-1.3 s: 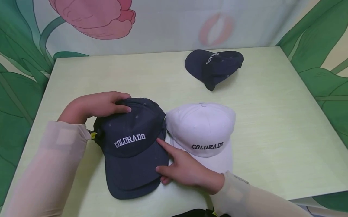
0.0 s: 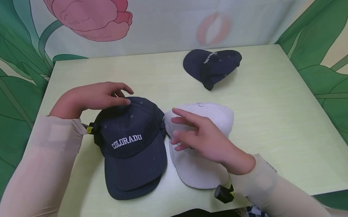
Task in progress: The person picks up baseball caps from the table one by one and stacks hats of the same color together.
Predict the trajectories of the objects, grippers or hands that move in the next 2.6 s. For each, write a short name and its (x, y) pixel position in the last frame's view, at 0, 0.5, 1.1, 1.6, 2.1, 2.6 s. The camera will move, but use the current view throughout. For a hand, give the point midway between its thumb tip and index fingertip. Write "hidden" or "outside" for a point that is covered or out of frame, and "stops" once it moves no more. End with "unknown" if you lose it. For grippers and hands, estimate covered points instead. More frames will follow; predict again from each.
left hand: (133, 100) (136, 96) (144, 94) (153, 86) (159, 80) (163, 75)
right hand: (170, 120) (189, 93) (209, 77) (218, 71) (225, 67) (228, 66)

